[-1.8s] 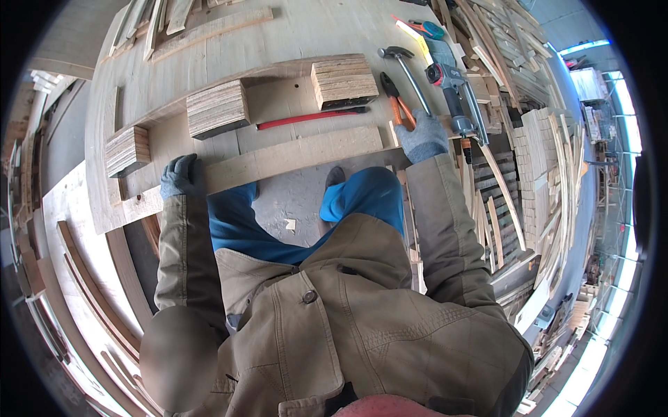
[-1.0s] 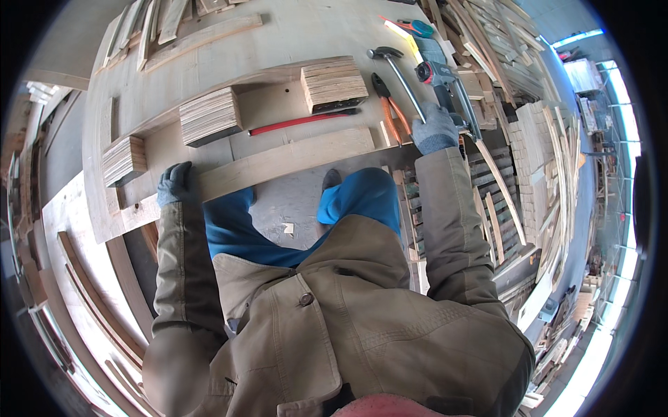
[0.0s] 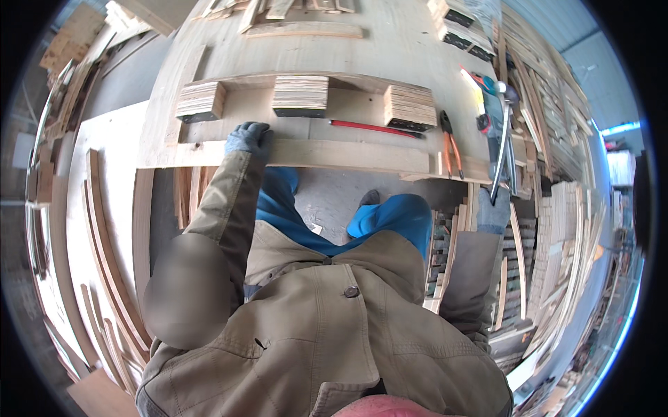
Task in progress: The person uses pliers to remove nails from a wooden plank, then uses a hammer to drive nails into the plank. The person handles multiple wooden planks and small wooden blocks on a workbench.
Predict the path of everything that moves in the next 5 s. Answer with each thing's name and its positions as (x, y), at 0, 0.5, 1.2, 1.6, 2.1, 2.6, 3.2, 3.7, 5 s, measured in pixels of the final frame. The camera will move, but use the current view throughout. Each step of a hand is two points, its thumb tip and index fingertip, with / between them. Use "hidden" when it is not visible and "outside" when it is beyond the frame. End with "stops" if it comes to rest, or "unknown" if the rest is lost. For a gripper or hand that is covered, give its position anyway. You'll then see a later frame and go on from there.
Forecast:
claw hammer: (503, 141) (476, 202) (468, 219) (465, 221) (450, 221) (436, 224) (437, 224) (436, 222) (539, 153)
red pry bar: (376, 128) (376, 128) (370, 128) (373, 121) (402, 104) (417, 67) (411, 58) (415, 59) (429, 56)
left hand: (267, 133)/(266, 127) (329, 143)/(338, 126) (332, 122)/(334, 119) (337, 113)/(346, 98) (402, 79)/(400, 78) (415, 54)/(422, 46) (407, 43)/(415, 37) (418, 46)/(425, 43) (444, 55)/(444, 49)
right hand: (480, 191)/(488, 188) (442, 224)/(442, 227) (439, 242)/(438, 244) (438, 244)/(437, 247) (427, 248)/(428, 251) (419, 250)/(417, 255) (420, 249)/(418, 254) (420, 248)/(418, 253) (517, 192)/(513, 188)

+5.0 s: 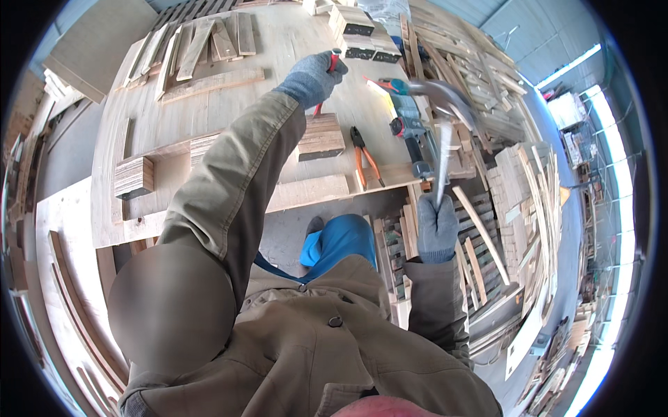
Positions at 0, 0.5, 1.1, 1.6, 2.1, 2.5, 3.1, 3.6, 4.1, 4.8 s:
claw hammer: (444, 146) (494, 62) (535, 56) (468, 68) (388, 93) (588, 107) (467, 74) (387, 87) (385, 88) (412, 148)
red pry bar: (326, 81) (332, 78) (336, 74) (337, 74) (333, 75) (330, 72) (331, 72) (328, 73) (333, 72) (337, 95)
left hand: (337, 77)/(338, 71) (343, 78)/(346, 74) (345, 82)/(346, 77) (345, 84)/(345, 78) (340, 84)/(341, 77) (338, 81)/(340, 76) (339, 85)/(338, 79) (335, 85)/(336, 80) (337, 87)/(338, 83) (348, 104)/(343, 96)
right hand: (428, 192)/(425, 188) (475, 121)/(472, 108) (505, 96)/(507, 95) (463, 114)/(470, 110) (418, 144)/(424, 136) (538, 105)/(537, 99) (459, 118)/(462, 117) (404, 145)/(412, 141) (405, 146)/(411, 140) (404, 202)/(406, 201)

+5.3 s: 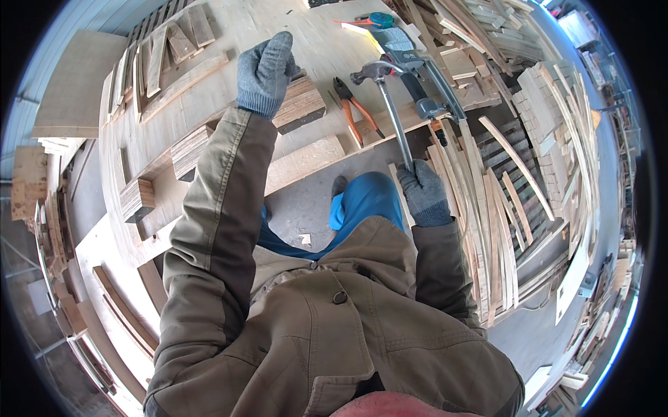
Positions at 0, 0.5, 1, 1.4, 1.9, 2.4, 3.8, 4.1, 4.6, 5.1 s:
claw hammer: (390, 109) (344, 130) (345, 128) (356, 132) (354, 132) (352, 135) (157, 66) (164, 51) (171, 65) (169, 78)
red pry bar: (289, 62) (286, 74) (283, 87) (219, 103) (153, 130) (154, 137) (149, 100) stops
left hand: (288, 36)/(289, 68) (286, 56)/(291, 86) (308, 99)/(315, 113) (258, 61)/(278, 88) (101, 101)/(121, 126) (108, 103)/(122, 128) (159, 78)/(167, 97) (158, 79)/(167, 96) (161, 80)/(171, 97) (164, 80)/(169, 100)
right hand: (400, 171)/(403, 172) (367, 179)/(371, 179) (361, 181)/(367, 184) (364, 180)/(368, 183) (365, 178)/(372, 183) (366, 181)/(373, 185) (215, 90)/(217, 61) (221, 83)/(223, 51) (225, 90)/(226, 59) (232, 98)/(226, 69)

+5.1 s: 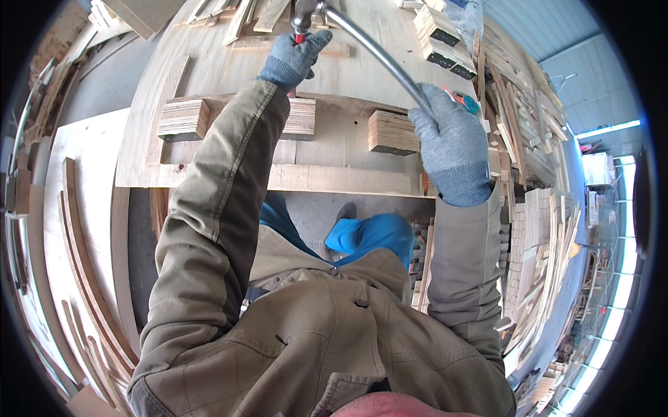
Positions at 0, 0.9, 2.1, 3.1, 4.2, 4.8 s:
claw hammer: (371, 47) (440, 48) (334, 152) (327, 152) stops
red pry bar: (299, 41) (298, 42) (296, 79) hidden (289, 101) (292, 95)
long thin wooden plank: (319, 102) (319, 102) (319, 102) (319, 102) (315, 97) (308, 94)
left hand: (330, 35)/(314, 54) (328, 37)/(315, 56) (319, 14)/(314, 36) (299, 72)/(297, 98) (266, 78)/(273, 107) (292, 48)/(288, 76)
right hand: (416, 113)/(423, 88) (429, 100)/(444, 78) (353, 204)/(353, 194) (337, 201)/(341, 193) (338, 202)/(342, 194) (334, 205)/(339, 198)

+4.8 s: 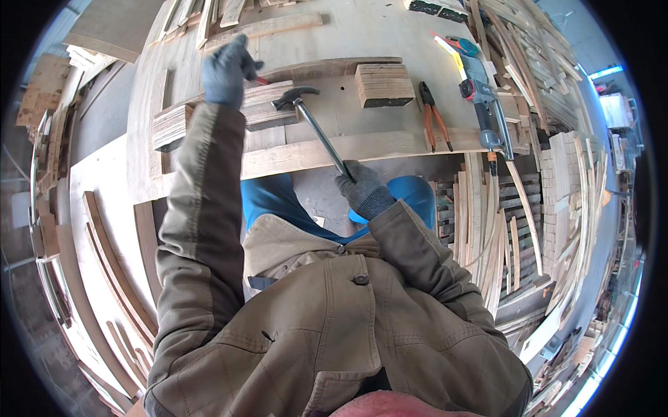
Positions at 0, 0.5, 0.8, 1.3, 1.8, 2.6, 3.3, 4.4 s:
claw hammer: (317, 130) (323, 129) (356, 141) (385, 156) stops
red pry bar: (258, 78) (265, 75) (270, 72) (362, 38) (378, 37) (379, 43) (378, 60) (366, 71)
layered plywood block: (269, 105) (280, 120) (287, 122) stops
long thin wooden plank: (294, 72) (290, 71) (301, 68) (301, 68) (301, 68) (328, 65) (260, 75) (269, 48)
left hand: (243, 34)/(248, 62) (253, 73)/(263, 89) (204, 41)/(224, 72) outside/(339, 7) outside outside/(379, 10) (373, 40)/(368, 57) (383, 117)/(389, 115)
right hand: (336, 179)/(341, 170) (341, 176)/(345, 165) (373, 189)/(375, 177) (395, 203)/(400, 193) (395, 202)/(400, 190) (393, 201)/(398, 191) (389, 195)/(390, 191) (389, 190)/(392, 181)

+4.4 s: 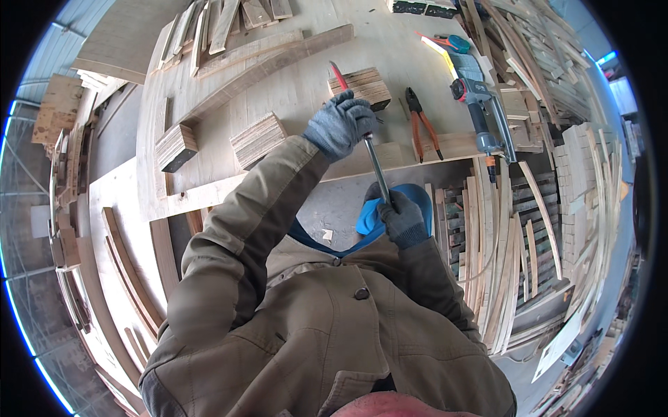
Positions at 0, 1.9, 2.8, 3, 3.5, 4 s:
claw hammer: (376, 167) (379, 167) (411, 145) (417, 149) (397, 163) (388, 165)
red pry bar: (342, 85) (276, 115) (324, 111) (290, 108) hidden hidden
layered plywood block: (363, 89) (363, 89) (389, 70) stops
layered plywood block: (258, 141) (306, 107) (354, 99) stops
left hand: (365, 131)/(371, 128) (301, 132)/(275, 102) (341, 126)/(323, 92) (309, 125)/(292, 99) (175, 156)/(160, 154) (184, 157)/(174, 154)
right hand: (380, 204)/(385, 194) (387, 217)/(393, 205) (412, 194)/(411, 188) (414, 205)/(417, 191) (400, 215)/(402, 201) (392, 218)/(396, 206)

